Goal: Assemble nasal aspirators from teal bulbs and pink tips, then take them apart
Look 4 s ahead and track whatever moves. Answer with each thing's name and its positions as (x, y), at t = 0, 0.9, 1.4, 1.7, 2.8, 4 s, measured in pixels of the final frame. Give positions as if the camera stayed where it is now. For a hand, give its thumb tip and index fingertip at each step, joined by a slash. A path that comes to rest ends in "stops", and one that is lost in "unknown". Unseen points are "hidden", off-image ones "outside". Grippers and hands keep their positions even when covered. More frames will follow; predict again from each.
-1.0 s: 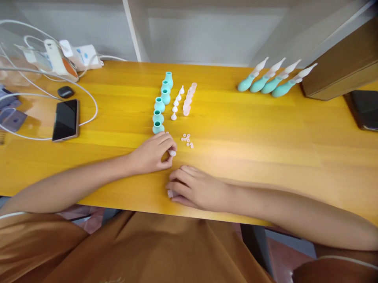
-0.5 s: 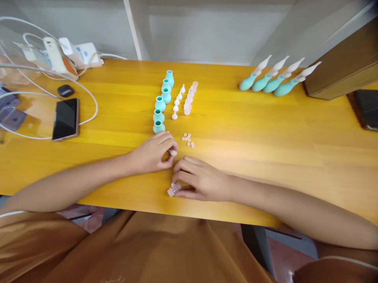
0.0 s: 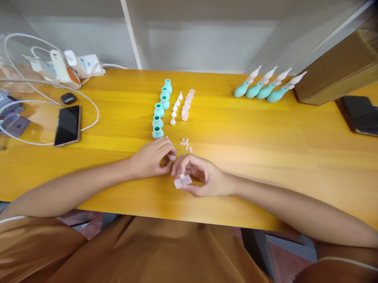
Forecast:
white pointed nozzle tip: (172, 157) (172, 156) (173, 166) (173, 162) (173, 156) (175, 155)
translucent pink connector tube: (183, 182) (185, 163) (184, 166) (183, 161) (187, 157) (184, 154)
left hand: (174, 163)/(173, 158) (171, 163)/(172, 157) (173, 169)/(189, 162) (172, 164)/(188, 156) (177, 161)/(175, 156) (176, 159)/(172, 154)
right hand: (182, 190)/(184, 176) (184, 169)/(169, 164) (181, 173)/(178, 173) (182, 165)/(179, 164) (184, 165)/(189, 159) (188, 160)/(188, 158)

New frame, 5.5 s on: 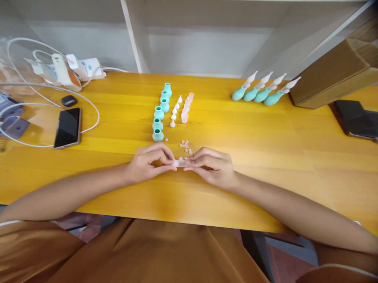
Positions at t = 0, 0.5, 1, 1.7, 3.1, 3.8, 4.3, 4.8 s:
white pointed nozzle tip: (175, 164) (168, 167) (162, 145) (161, 143) (166, 157) stops
translucent pink connector tube: (183, 163) (177, 167) (170, 142) (167, 141) (175, 157) stops
teal bulb: (158, 135) (158, 135) (158, 135) (160, 134) (196, 157) (194, 158) stops
left hand: (176, 168)/(166, 168) (175, 169)/(179, 165) (167, 146)/(166, 143) (163, 144)/(164, 141) (175, 161)/(176, 158) (174, 163)/(178, 158) stops
right hand: (187, 169)/(186, 168) (182, 172)/(179, 171) (188, 168)/(181, 172) (187, 169)/(182, 173) (191, 164)/(196, 153) (188, 165)/(191, 156) (188, 166)/(190, 156) (187, 167)/(188, 157)

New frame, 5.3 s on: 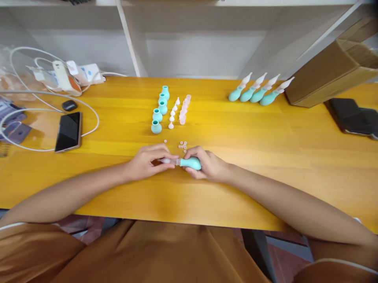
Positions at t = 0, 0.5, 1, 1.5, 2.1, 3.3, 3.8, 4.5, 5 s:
white pointed nozzle tip: (165, 160) (167, 167) hidden hidden hidden (165, 164) (158, 155) (220, 75) (227, 78)
translucent pink connector tube: (175, 162) (177, 166) (177, 166) (176, 165) (176, 167) (174, 165) (168, 160) (217, 85) (224, 86)
teal bulb: (191, 163) (191, 166) (191, 166) (189, 166) (190, 167) (187, 170) (179, 164) (213, 93) (220, 93)
left hand: (173, 167)/(180, 158) (173, 173)/(181, 164) (173, 173)/(179, 166) (171, 171)/(175, 169) (174, 172)/(173, 170) (177, 170)/(174, 165) (174, 156)/(163, 158) (163, 146)/(173, 153) (161, 145)/(169, 153)
right hand: (185, 169)/(185, 159) (185, 172)/(184, 162) (185, 168)/(185, 166) (183, 162)/(182, 170) (182, 172)/(180, 169) (181, 175)/(178, 165) (178, 169)/(176, 159) (212, 95)/(215, 92) (217, 96)/(222, 88)

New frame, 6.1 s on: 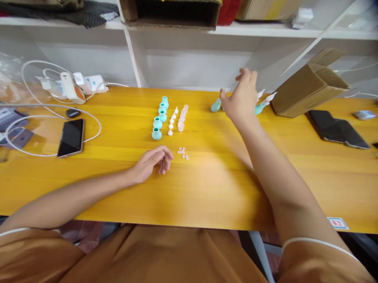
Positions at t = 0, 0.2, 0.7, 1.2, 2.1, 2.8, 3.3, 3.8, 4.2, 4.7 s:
white pointed nozzle tip: (170, 132) (170, 132) (170, 132) (170, 132) (182, 135) (183, 152) (179, 153) (175, 158) stops
small translucent ring: (165, 147) (165, 147) (165, 147) (165, 147) hidden (167, 159) (171, 159) (172, 158) hidden hidden
left hand: (165, 151)/(170, 160) (169, 156)/(172, 163) (171, 158)/(173, 166) (173, 164)/(173, 169) (162, 154)/(168, 145) (165, 160)/(168, 161) (171, 163)/(168, 159) (174, 160)/(165, 157) (175, 159)/(171, 157) (176, 162)/(170, 158)
right hand: (221, 90)/(237, 71) (222, 88)/(220, 80) (184, 128)/(181, 122) (182, 139)/(171, 135) (187, 132)/(179, 134) (184, 148)/(184, 149) (183, 155)/(185, 155) (181, 161)/(182, 162) stops

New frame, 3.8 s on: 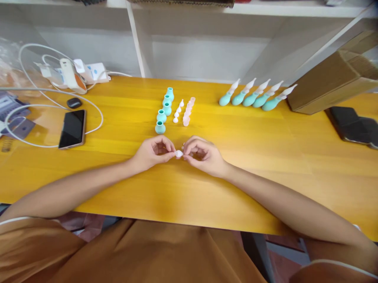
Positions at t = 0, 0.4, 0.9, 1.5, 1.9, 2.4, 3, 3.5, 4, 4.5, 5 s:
left hand: (178, 156)/(168, 152) (179, 155)/(174, 153) (180, 158)/(174, 153) (179, 161)/(173, 155) (179, 162)/(172, 156) (179, 167)/(176, 157) (179, 164)/(176, 157) (180, 163)/(174, 156) (177, 161)/(175, 156) stops
right hand: (184, 157)/(186, 158) (184, 158)/(186, 157) (184, 159)/(184, 160) (184, 160)/(182, 160) (184, 161)/(183, 160) (181, 163)/(181, 159) (185, 164)/(186, 164) (216, 132)/(209, 142) (188, 141)/(183, 123) (188, 140)/(183, 121) (189, 139)/(182, 125)

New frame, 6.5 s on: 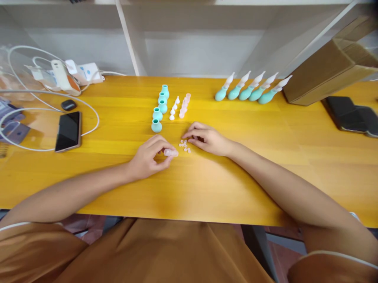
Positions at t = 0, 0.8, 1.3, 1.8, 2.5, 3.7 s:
small translucent ring: (182, 141) (181, 147) (178, 153) (178, 154) hidden hidden
left hand: (171, 155)/(173, 152) (175, 155)/(174, 151) stops
right hand: (189, 141)/(182, 139) (182, 148)/(183, 146) (179, 157)/(180, 154) (179, 157)/(179, 155) (179, 157)/(178, 154) (179, 160)/(176, 149)

